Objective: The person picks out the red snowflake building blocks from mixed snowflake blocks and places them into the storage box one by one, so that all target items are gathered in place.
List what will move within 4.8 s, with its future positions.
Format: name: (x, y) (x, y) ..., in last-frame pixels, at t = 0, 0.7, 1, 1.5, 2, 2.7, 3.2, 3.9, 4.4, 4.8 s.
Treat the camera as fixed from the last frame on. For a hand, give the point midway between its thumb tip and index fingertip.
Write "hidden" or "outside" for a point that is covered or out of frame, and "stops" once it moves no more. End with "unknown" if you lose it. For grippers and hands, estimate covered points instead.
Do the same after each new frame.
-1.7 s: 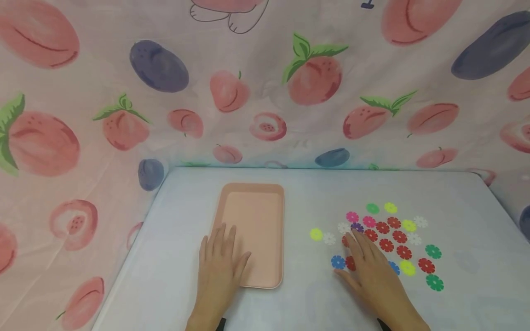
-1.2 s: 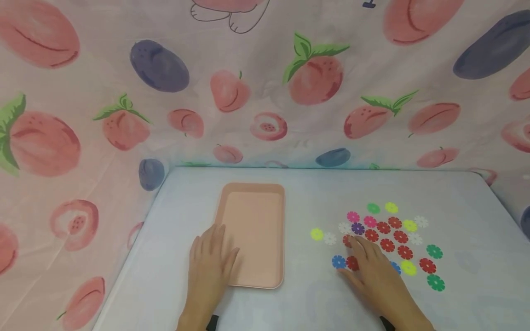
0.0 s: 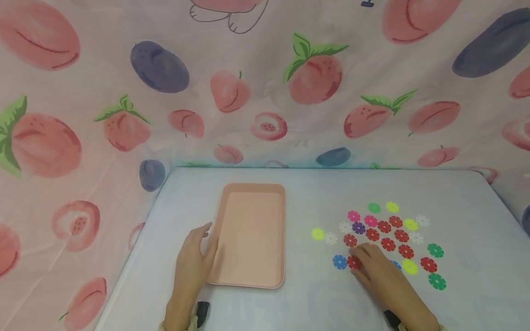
red snowflake block: (353, 262) (353, 262) (353, 261) (352, 260) (352, 257) (356, 251) (355, 247) (344, 241) (333, 236) (326, 233)
right hand: (350, 266) (351, 267) (351, 267) (350, 264) (350, 261) (356, 256) (356, 251) (343, 242) (333, 238) (326, 234)

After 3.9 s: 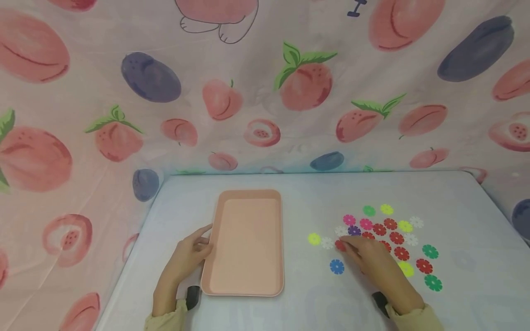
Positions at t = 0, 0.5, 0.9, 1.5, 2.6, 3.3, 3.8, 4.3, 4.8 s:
red snowflake block: (340, 246) (329, 241) (322, 238) (305, 226) (276, 221) (266, 222) (262, 223) stops
right hand: (340, 247) (329, 242) (322, 239) (306, 227) (277, 222) (267, 222) (262, 222) stops

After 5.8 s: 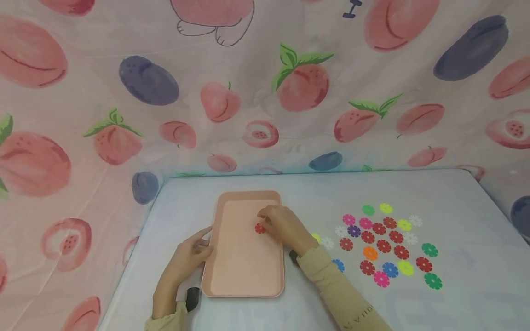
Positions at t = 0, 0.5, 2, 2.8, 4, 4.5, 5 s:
right hand: (261, 221) (268, 222) (297, 227) (318, 232) (337, 241) (340, 245) (342, 248)

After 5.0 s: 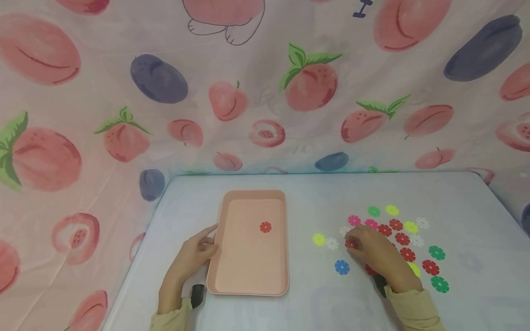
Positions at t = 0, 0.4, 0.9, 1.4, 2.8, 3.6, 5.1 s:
red snowflake block: (350, 243) (350, 243) (351, 240) (352, 237) (342, 231) (325, 230) (294, 229)
right hand: (347, 249) (346, 248) (347, 246) (351, 244) (341, 233) (324, 231) (293, 230)

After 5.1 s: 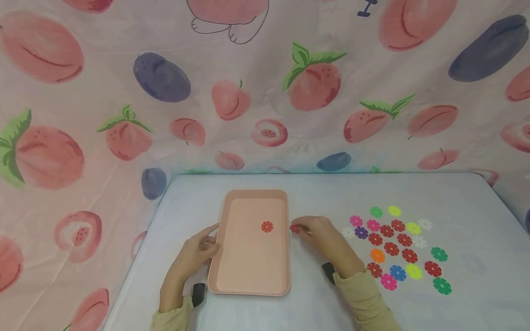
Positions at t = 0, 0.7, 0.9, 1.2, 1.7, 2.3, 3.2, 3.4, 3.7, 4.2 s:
red snowflake block: (296, 229) (287, 227) (284, 228) (280, 229) (273, 233) (269, 235) stops
right hand: (295, 230) (286, 230) (284, 230) (279, 231) (271, 233) (269, 238) stops

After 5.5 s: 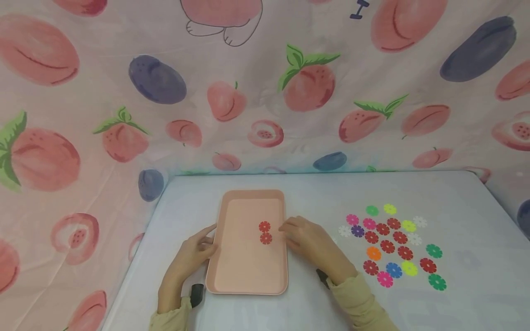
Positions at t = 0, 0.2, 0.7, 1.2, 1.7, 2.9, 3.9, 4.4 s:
right hand: (284, 237) (288, 237) (299, 240) (310, 242) (321, 245) (345, 253) (357, 266) (364, 269)

